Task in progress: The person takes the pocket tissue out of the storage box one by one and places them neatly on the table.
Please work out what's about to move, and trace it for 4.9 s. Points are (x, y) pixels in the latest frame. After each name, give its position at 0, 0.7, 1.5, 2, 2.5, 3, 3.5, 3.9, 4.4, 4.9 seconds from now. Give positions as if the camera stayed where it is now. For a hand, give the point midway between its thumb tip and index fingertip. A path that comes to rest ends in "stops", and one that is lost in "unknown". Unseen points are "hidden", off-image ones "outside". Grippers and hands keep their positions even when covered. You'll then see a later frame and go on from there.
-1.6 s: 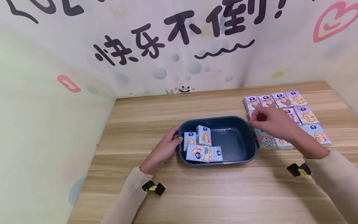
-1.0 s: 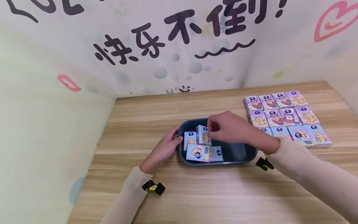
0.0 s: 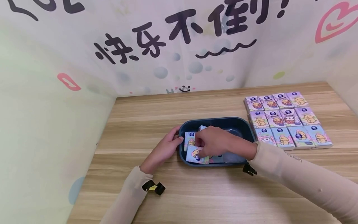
blue pocket tissue pack with yellow cartoon and central logo: (197, 155) (208, 146) (250, 144) (272, 155) (273, 159) stops
right hand: (197, 152) (206, 139) (250, 137) (273, 146) (275, 153) (277, 155) (277, 150) (256, 139) (221, 136) (212, 151)

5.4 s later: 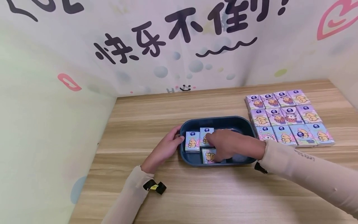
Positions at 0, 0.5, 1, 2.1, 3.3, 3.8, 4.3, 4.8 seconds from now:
blue pocket tissue pack with yellow cartoon: (213, 156) (217, 152) (227, 144) (252, 140) (296, 158) stops
right hand: (211, 154) (216, 152) (220, 138) (250, 132) (295, 147) (298, 150) (297, 152) (290, 146)

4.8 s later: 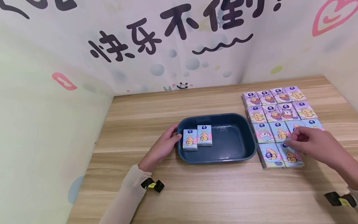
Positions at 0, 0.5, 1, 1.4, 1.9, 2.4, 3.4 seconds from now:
right hand: (286, 142) (257, 130) (225, 126) (211, 133) (206, 132) (201, 130) (209, 128)

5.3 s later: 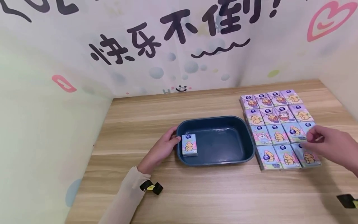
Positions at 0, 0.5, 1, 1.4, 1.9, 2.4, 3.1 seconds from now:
blue pocket tissue pack with yellow cartoon: (189, 144) (189, 144) (189, 144) (189, 145) (188, 145) (205, 140) (254, 139)

